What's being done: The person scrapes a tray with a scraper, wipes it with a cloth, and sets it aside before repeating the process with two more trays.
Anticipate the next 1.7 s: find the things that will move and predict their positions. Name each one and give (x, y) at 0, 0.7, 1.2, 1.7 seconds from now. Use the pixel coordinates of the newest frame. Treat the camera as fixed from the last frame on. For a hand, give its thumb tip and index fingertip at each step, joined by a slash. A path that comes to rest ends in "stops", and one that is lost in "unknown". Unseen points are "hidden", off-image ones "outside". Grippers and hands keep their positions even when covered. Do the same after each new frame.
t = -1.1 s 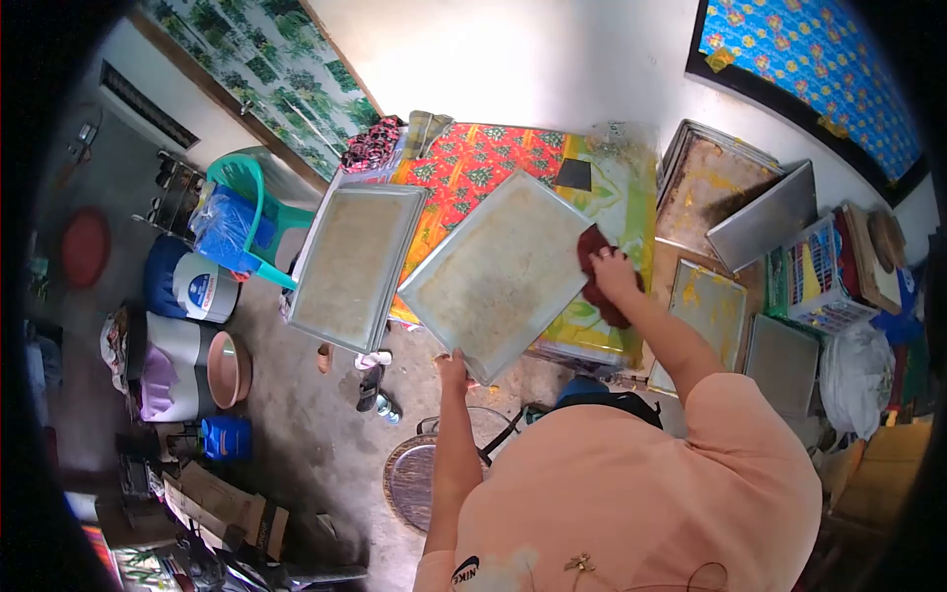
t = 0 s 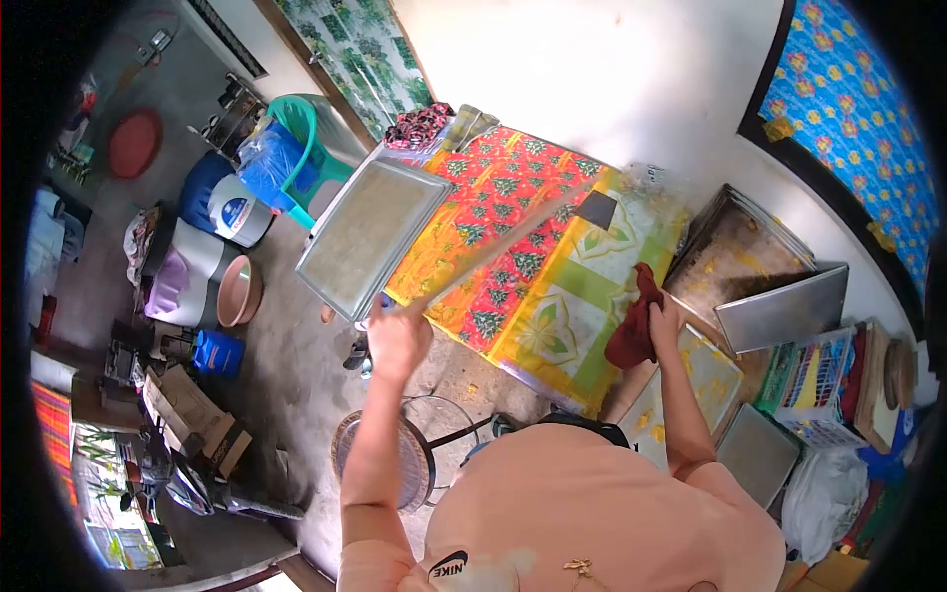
metal baking tray: (488, 255) (465, 211) (439, 218) (444, 220)
dark red cloth: (633, 326) (421, 234) (493, 189) (473, 277)
left hand: (418, 319)/(424, 307) (400, 227)/(393, 232) (394, 223)/(385, 229) (391, 223)/(382, 232)
right hand: (652, 303)/(651, 289) (426, 238)/(429, 202) (512, 165)/(528, 144) (488, 252)/(504, 239)

